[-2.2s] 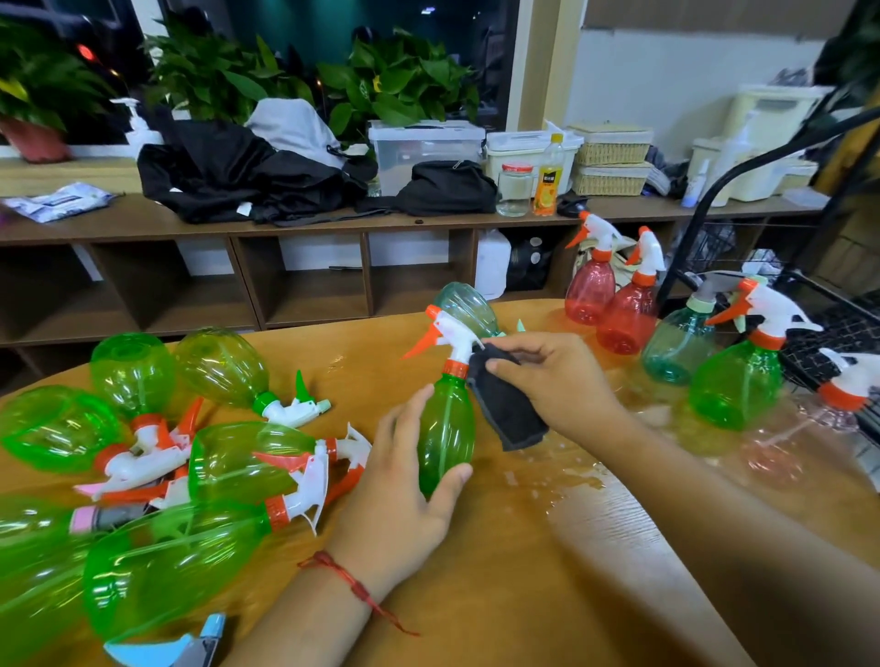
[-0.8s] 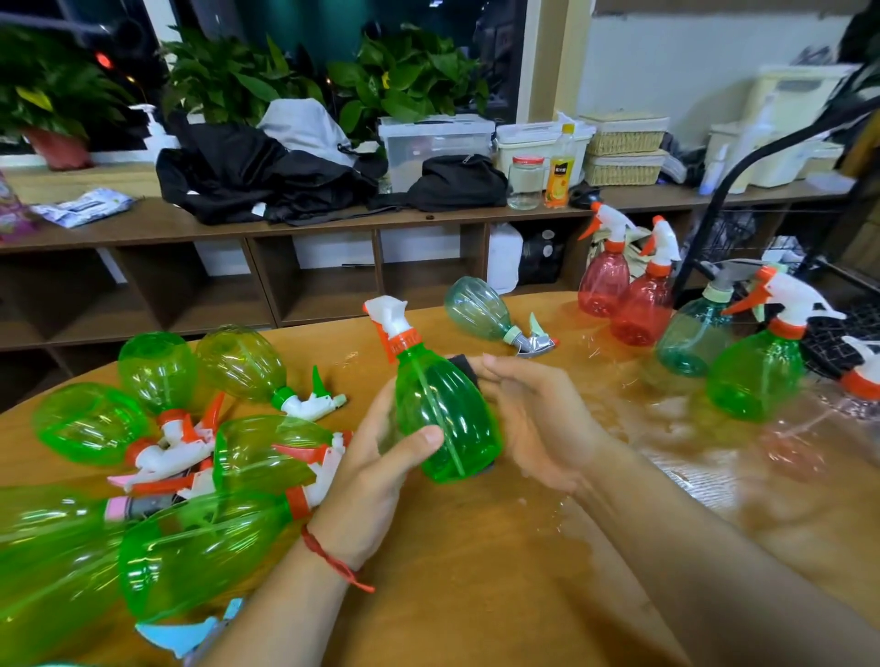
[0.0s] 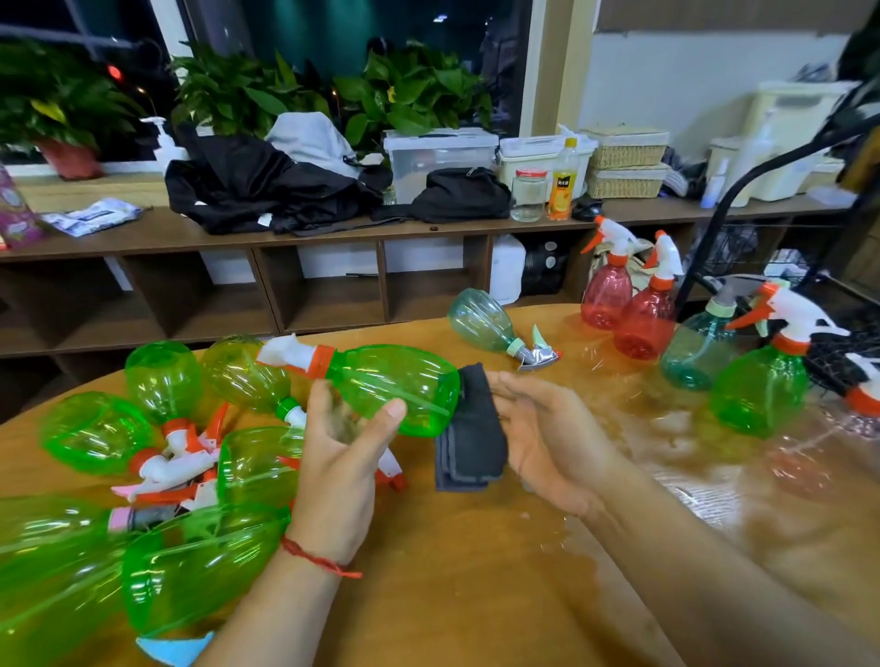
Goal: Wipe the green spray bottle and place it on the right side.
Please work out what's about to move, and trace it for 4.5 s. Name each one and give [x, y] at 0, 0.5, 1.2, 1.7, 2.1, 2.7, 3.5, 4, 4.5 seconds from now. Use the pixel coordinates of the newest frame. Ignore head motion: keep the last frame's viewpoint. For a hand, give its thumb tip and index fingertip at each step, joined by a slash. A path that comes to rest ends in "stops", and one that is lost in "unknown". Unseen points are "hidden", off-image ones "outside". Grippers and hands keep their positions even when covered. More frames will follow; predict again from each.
bright green spray bottle with white and orange head: [381, 384] [375, 386] [388, 388] [397, 392] [503, 409] [819, 476] [598, 296] [590, 311] [590, 311]
dark gray cloth: [470, 429] [444, 463] [448, 480] [483, 450] [584, 467] outside [634, 312] [645, 325] [587, 353]
left hand: [413, 406]/[372, 363] [392, 393]/[359, 367] [388, 400]/[381, 372] [418, 402]/[378, 365] [548, 454]/[487, 366] outside/[863, 434] [624, 320]/[622, 271] [565, 331]/[564, 303] [484, 339]/[502, 299]
right hand: [490, 376]/[450, 379] [448, 436]/[451, 396] [453, 445]/[458, 423] [489, 417]/[493, 389] [570, 443]/[574, 398] outside [637, 309]/[634, 285] [645, 308]/[652, 284] [599, 340]/[597, 322]

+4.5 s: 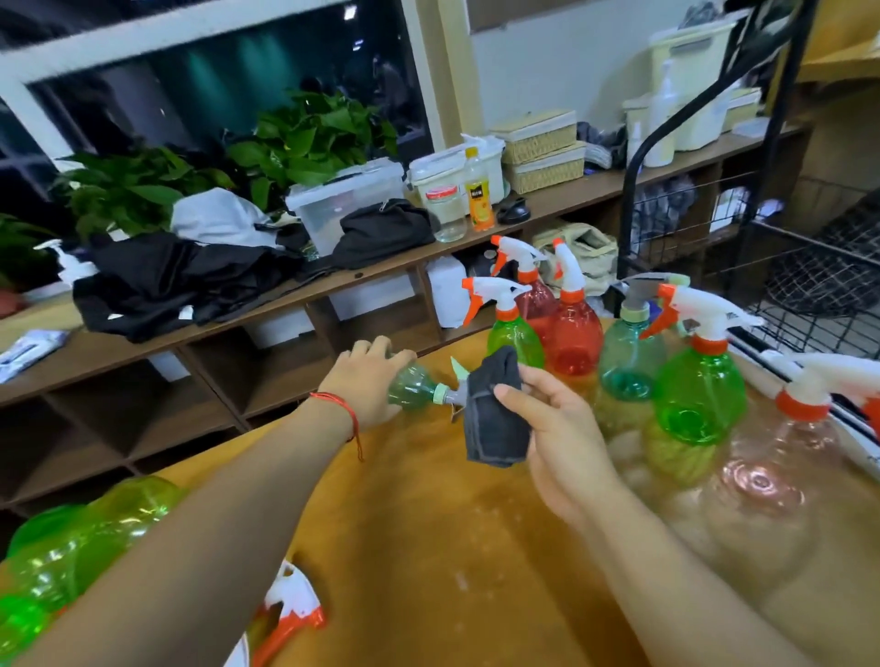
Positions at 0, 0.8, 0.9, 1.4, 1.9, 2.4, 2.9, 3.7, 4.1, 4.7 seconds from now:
gray-green spray bottle with gray and mint head: [415, 388] [363, 510] [371, 520] [349, 564] [273, 556] [334, 565] [353, 577] [346, 577] [312, 565] [316, 565]
dark gray cloth: [494, 410] [407, 479] [414, 478] [379, 518] [312, 559] [338, 543] [356, 540] [353, 539] [325, 563] [326, 549]
left hand: [404, 403]/[415, 352] [388, 553]/[343, 471] [410, 625]/[338, 486] [390, 620]/[326, 509] [355, 603]/[258, 503] [384, 610]/[302, 508] [405, 636]/[324, 513] [398, 630]/[317, 511] [378, 608]/[285, 507] [390, 630]/[299, 513]
right hand: [500, 393]/[499, 369] [412, 479]/[388, 462] [416, 477]/[395, 457] [394, 510]/[355, 497] [343, 581]/[313, 566] [354, 554]/[331, 537] [368, 533]/[347, 520] [363, 541]/[343, 527] [357, 576]/[334, 567] [358, 561]/[336, 552]

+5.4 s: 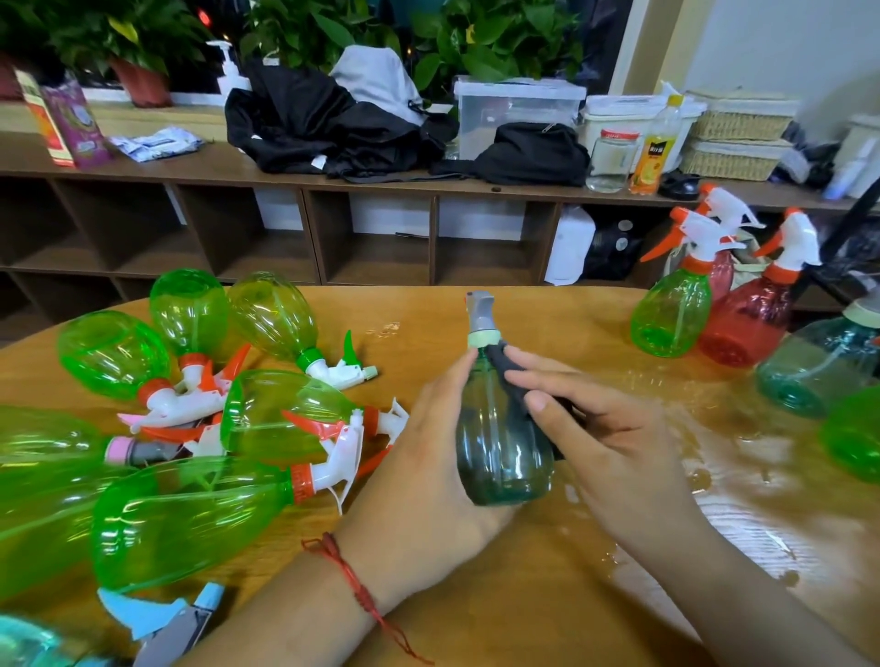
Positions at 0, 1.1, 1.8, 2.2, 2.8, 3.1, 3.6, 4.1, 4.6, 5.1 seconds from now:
gray-green spray bottle with gray and mint head: [499, 419] [519, 430] [516, 429] [476, 397] [520, 420] [528, 418] [451, 386] [516, 429] [474, 410] [458, 386]
dark gray cloth: [517, 385] [531, 380] [531, 383] [501, 394] [542, 383] [553, 377] [473, 423] [545, 391] [493, 415] [488, 413]
left hand: [543, 498]/[482, 346] [561, 510]/[515, 365] [549, 507]/[513, 366] [532, 479]/[466, 343] [555, 511]/[506, 360] [552, 512]/[511, 368] [510, 478]/[453, 335] [554, 516]/[520, 357] [531, 498]/[477, 355] [525, 470]/[452, 339]
right hand: [533, 404]/[512, 378] [552, 395]/[529, 358] [555, 397]/[536, 366] [527, 418]/[515, 396] [566, 385]/[543, 356] [577, 378]/[557, 349] [495, 449]/[477, 436] [560, 387]/[540, 356] [515, 432]/[497, 414] [515, 430]/[500, 411]

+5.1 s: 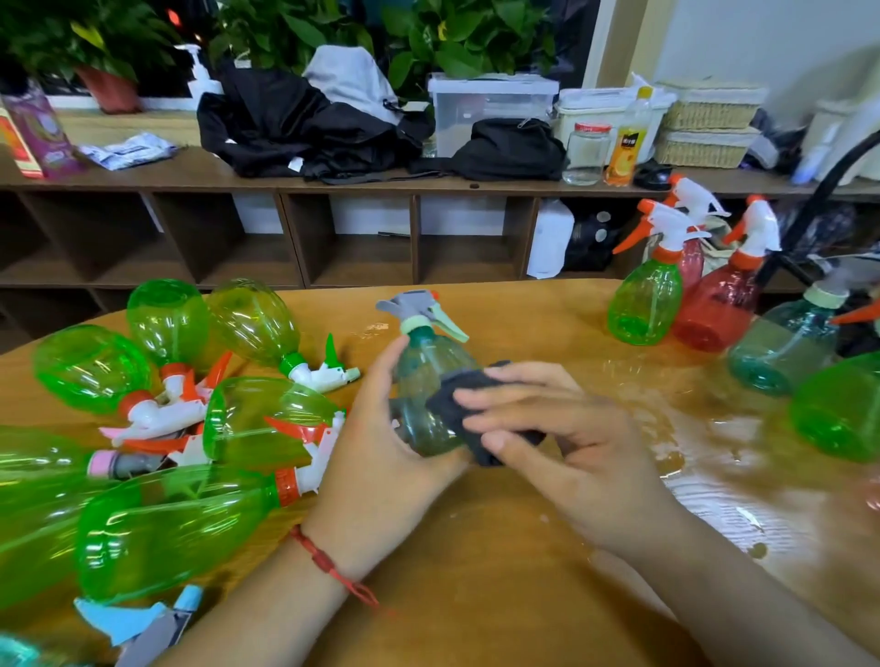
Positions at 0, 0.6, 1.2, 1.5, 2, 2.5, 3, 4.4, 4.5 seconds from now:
gray-green spray bottle with gray and mint head: [433, 384] [505, 420] [434, 388] [492, 405] [418, 376] [498, 407] [433, 385] [500, 408] [499, 406]
dark gray cloth: [462, 408] [526, 384] [470, 391] [535, 377] [456, 394] [536, 383] [463, 392] [544, 388] [537, 389]
left hand: [500, 462]/[427, 338] [545, 510]/[502, 361] [498, 458]/[427, 334] [537, 494]/[477, 341] [495, 452]/[415, 326] [536, 501]/[488, 345] [505, 461]/[429, 337] [538, 514]/[489, 351] [537, 506]/[485, 348]
right hand: [489, 423]/[474, 406] [535, 373]/[514, 357] [494, 399]/[473, 379] [544, 361]/[511, 342] [483, 414]/[461, 389] [542, 364]/[509, 348] [483, 411]/[463, 386] [539, 364]/[506, 344] [533, 367]/[503, 346]

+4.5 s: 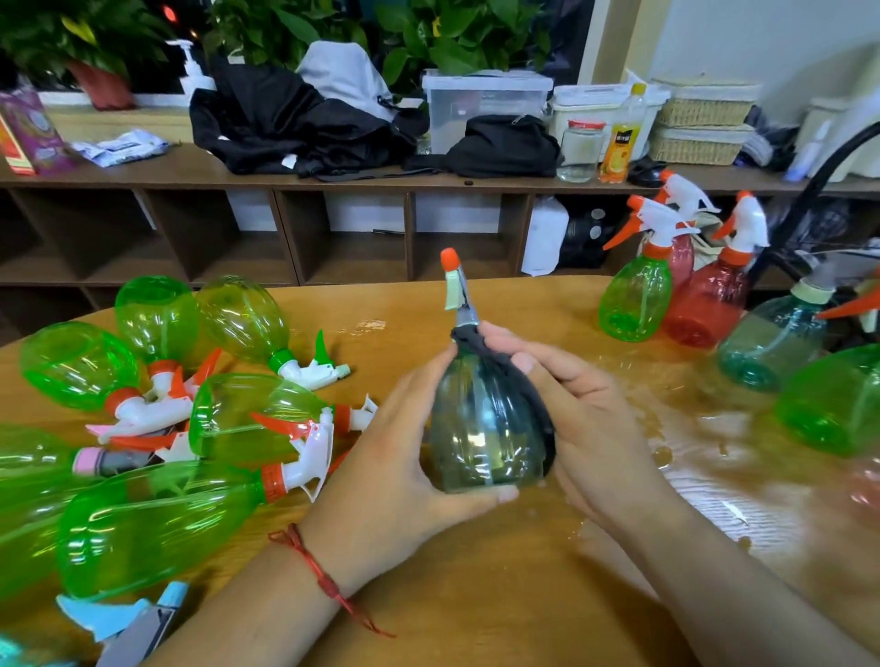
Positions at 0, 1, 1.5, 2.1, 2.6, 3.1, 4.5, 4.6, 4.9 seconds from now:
gray-green spray bottle with gray and mint head: [484, 402] [484, 401] [420, 388] [419, 374] [415, 379] [386, 359] [397, 349] [387, 347] [411, 369]
dark gray cloth: [523, 384] [526, 388] [461, 399] [486, 405] [475, 395] [430, 388] [485, 418] [480, 412] [513, 388]
left hand: [521, 500]/[470, 343] [525, 496]/[470, 342] [487, 462]/[435, 339] [492, 435]/[406, 323] [418, 363]/[410, 323] [358, 329]/[386, 325] [407, 358]/[366, 296] [425, 365]/[363, 293] [429, 389]/[412, 308]
right hand: [518, 363]/[489, 342] [517, 361]/[485, 336] [478, 403]/[450, 374] [486, 389]/[458, 347] [476, 397]/[460, 336] [425, 445]/[435, 338] [485, 380]/[474, 320] [479, 383]/[465, 331] [527, 361]/[529, 311]

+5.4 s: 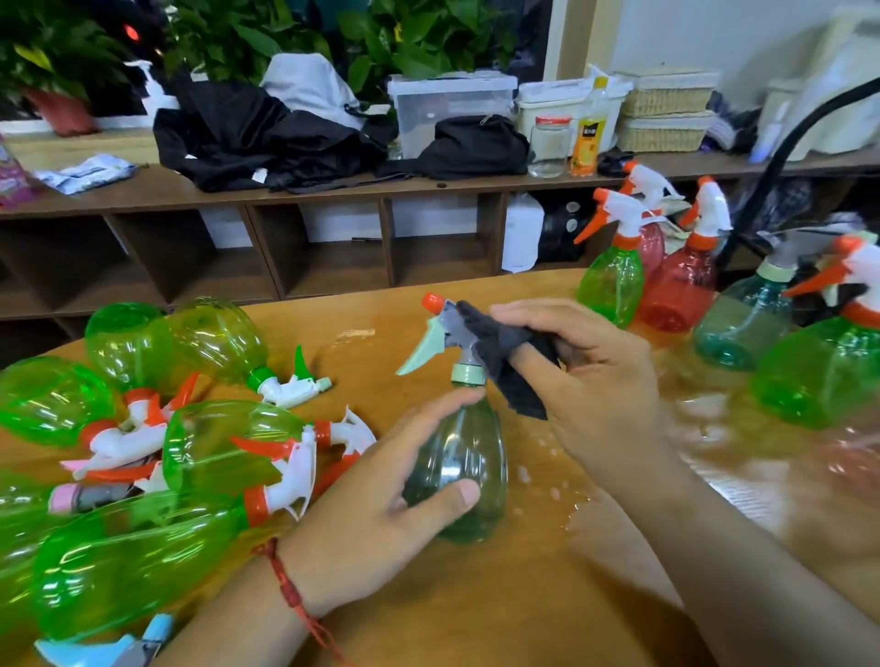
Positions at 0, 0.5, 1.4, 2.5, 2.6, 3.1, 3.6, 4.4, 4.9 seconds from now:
gray-green spray bottle with gray and mint head: [461, 443] [454, 449] [458, 434] [461, 443] [465, 445] [463, 446] [462, 427] [439, 421] [439, 426]
dark gray cloth: [506, 358] [408, 359] [505, 378] [537, 380] [540, 354] [538, 378] [537, 388] [514, 458] [548, 356]
left hand: [476, 483]/[484, 392] [477, 473]/[476, 391] [476, 469]/[477, 387] [474, 483]/[481, 398] [480, 488]/[488, 402] [476, 486]/[484, 406] [511, 493]/[472, 392] [401, 437]/[424, 376] [466, 494]/[438, 375]
right hand: [512, 346]/[498, 316] [430, 353]/[399, 336] [505, 347]/[471, 338] [540, 332]/[499, 323] [546, 312]/[505, 298] [533, 339]/[494, 319] [497, 337]/[511, 349] [475, 409]/[475, 405] [541, 297]/[521, 297]

